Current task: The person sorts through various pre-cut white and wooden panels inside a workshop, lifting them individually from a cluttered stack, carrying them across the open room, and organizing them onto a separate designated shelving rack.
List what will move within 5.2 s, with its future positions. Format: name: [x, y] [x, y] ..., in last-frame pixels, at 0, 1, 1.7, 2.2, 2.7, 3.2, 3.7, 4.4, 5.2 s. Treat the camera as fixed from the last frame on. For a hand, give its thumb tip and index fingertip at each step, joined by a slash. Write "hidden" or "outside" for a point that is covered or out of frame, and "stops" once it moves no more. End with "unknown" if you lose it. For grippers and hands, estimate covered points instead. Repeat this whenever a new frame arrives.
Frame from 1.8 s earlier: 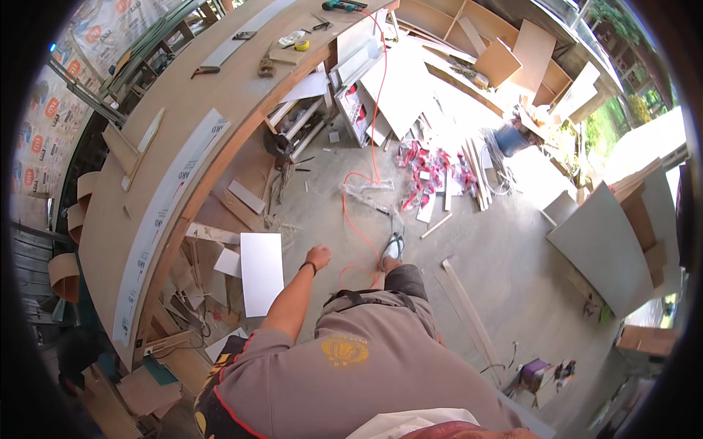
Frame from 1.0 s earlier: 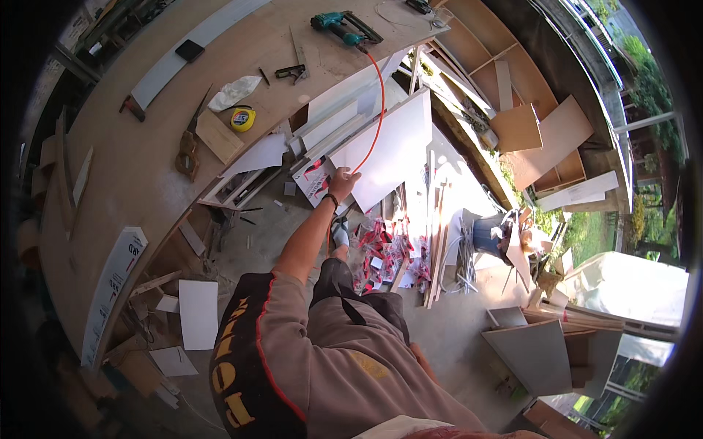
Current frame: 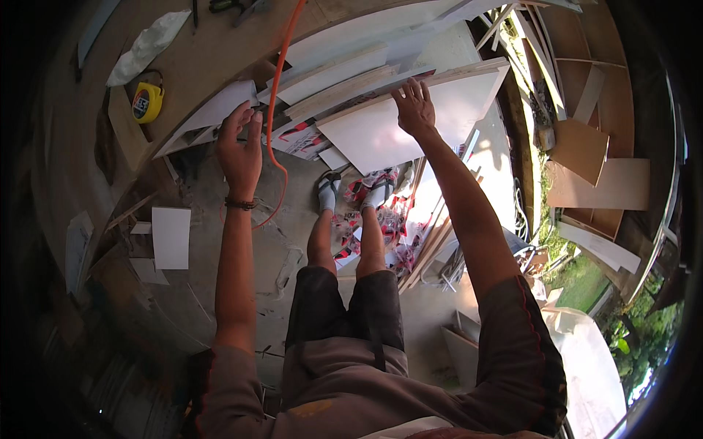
stack of white-faced plywood panels: [412, 119] [431, 186] [424, 183] [426, 180] [421, 177] [408, 175] [462, 167] [430, 173] [413, 184]
small white panel: hidden [453, 111] [429, 140] [392, 139] [346, 165] [232, 197] [206, 159] [215, 143] [215, 143]
square bare plywood panel: hidden [397, 116] [397, 116] [397, 116] [397, 116] [397, 116] [397, 116] [402, 122] [314, 177]
left hand: [258, 117]/[250, 107] [396, 215]/[396, 206] [397, 211]/[397, 203] [400, 204]/[399, 201] [404, 202]/[403, 200] [388, 189]/[398, 182] [413, 207]/[414, 200] [401, 194]/[395, 191] [401, 201]/[399, 197]
right hand: [405, 107]/[396, 87] [469, 95]/[457, 66] [431, 146]/[435, 137] [395, 126]/[392, 113] [355, 162]/[355, 149] [234, 199]/[225, 189] [209, 163]/[197, 158] [429, 100]/[423, 80] [334, 178]/[329, 167]

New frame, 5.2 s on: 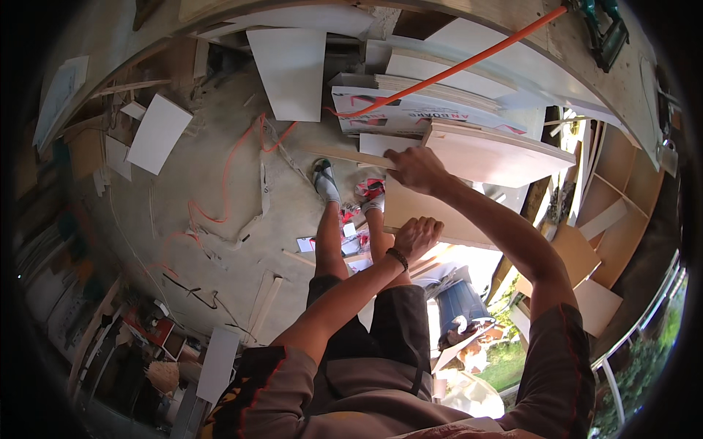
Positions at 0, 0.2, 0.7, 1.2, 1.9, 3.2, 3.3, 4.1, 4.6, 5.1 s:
stack of white-faced plywood panels: [434, 214] [482, 216] [487, 215] [451, 215] [454, 214] [355, 223] [345, 226] [355, 248] [372, 225] [375, 229]
square bare plywood panel: [357, 157] [277, 140] [260, 112] [284, 94] stops
left hand: [433, 230]/[434, 226] [436, 234]/[439, 226] [436, 227]/[438, 218] [431, 230]/[431, 227] [425, 244]/[431, 235] [326, 273]/[318, 261] [311, 276]/[286, 264] [310, 285]/[317, 275] [364, 259]/[366, 254] [379, 274]/[379, 250]
right hand: [389, 174]/[389, 160] [307, 146]/[303, 139] [307, 151]/[299, 142] [504, 157]/[506, 133] [490, 201]/[488, 194] [404, 253]/[389, 230] [397, 259]/[380, 239] [431, 264]/[426, 247] [453, 235]/[449, 219] [435, 245]/[439, 234]

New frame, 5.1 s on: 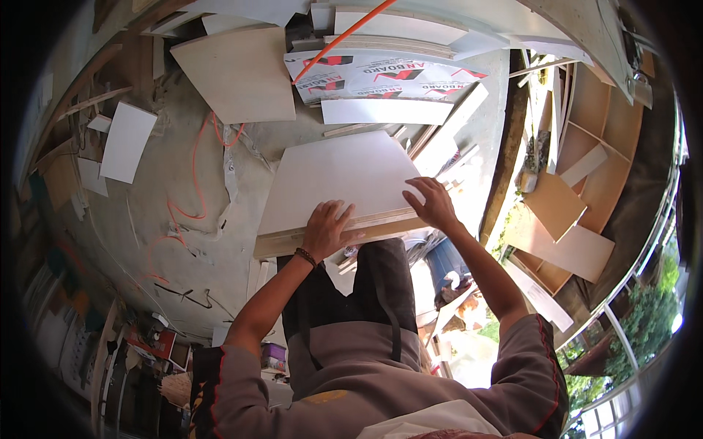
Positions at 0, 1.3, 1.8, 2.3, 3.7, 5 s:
white boards with printed film: [379, 77] [379, 77] [385, 96] [377, 85] [384, 110] [391, 89]
left hand: [356, 232]/[352, 206] [349, 242]/[355, 228] [351, 244]/[355, 228] [356, 176]/[348, 150] [345, 121]/[343, 92] [336, 124]/[347, 99]
right hand: [408, 193]/[410, 182] [395, 84]/[397, 54] [395, 104]/[400, 83] [400, 80]/[402, 72] [444, 40]/[452, 33] [461, 87]/[455, 71]

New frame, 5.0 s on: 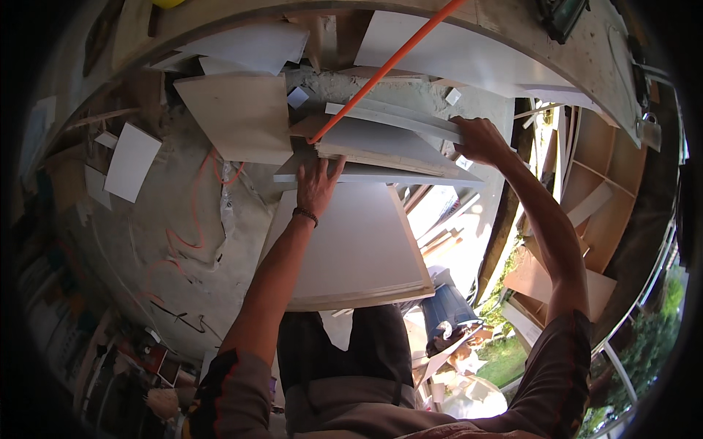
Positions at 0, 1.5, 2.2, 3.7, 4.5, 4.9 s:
stack of white-faced plywood panels: [346, 247] [346, 247] [346, 247] [346, 247] [346, 247] [332, 254]
white boards with printed film: [390, 143] [406, 219] [396, 202] [398, 187] [410, 196] [406, 198]
left hand: [330, 178]/[342, 155] [350, 152]/[343, 141] [376, 167]/[369, 157] [309, 170]/[320, 160] [347, 273]/[356, 234] [343, 285]/[345, 262]
right hand: [461, 146]/[456, 128] [498, 276]/[493, 248] [442, 239]/[436, 216] [429, 198]/[423, 158] [432, 205]/[429, 182] [435, 205]/[424, 180]

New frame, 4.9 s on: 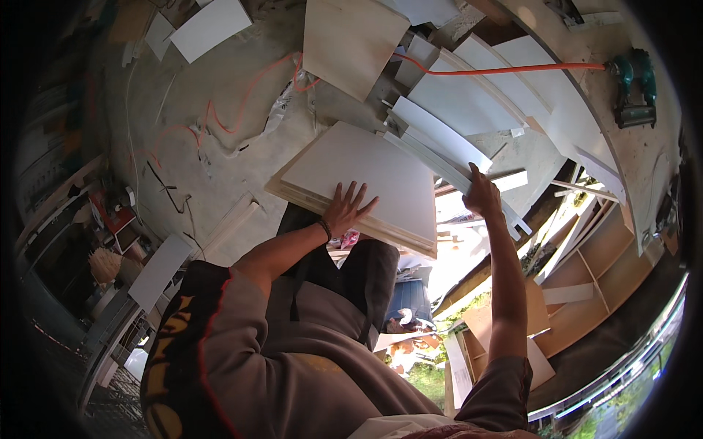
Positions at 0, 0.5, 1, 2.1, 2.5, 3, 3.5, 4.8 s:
stack of white-faced plywood panels: [362, 187] [355, 192] [358, 183] [178, 197] [154, 232] [118, 223] [97, 184] [67, 152]
white boards with printed film: [453, 173] [452, 170] [492, 245] [338, 145] [211, 91] [150, 82] [116, 80] [78, 99]
left hand: [360, 216]/[376, 196] [364, 207]/[376, 188] [370, 184]/[379, 172] [224, 216]/[214, 206] [193, 238]/[187, 236] [152, 231]/[151, 230] [124, 191]/[126, 194] [79, 155]/[81, 159]
right hand: [471, 192]/[473, 169] [483, 204]/[490, 189] [497, 295]/[516, 280] [381, 255]/[409, 224] [233, 107]/[243, 78] [155, 75]/[158, 57] [112, 72]/[115, 58] [75, 96]/[76, 89]

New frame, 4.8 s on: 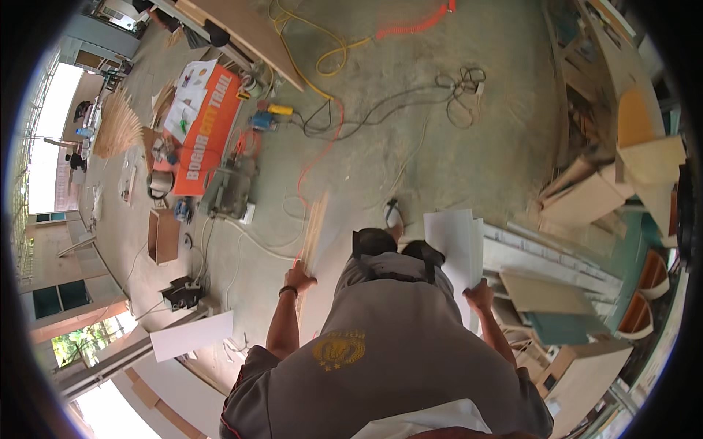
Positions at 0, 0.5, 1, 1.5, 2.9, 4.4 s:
stack of white-faced plywood panels: [321, 258] [321, 102] [309, 25] outside outside outside
white boards with printed film: [456, 255] [449, 86] [401, 1] outside outside outside
left hand: [315, 283]/[302, 264] [308, 116]/[295, 111] [301, 31]/[288, 32] outside outside outside
right hand: [466, 290]/[480, 282] [465, 110]/[476, 107] [418, 1]/[426, 0] outside outside outside

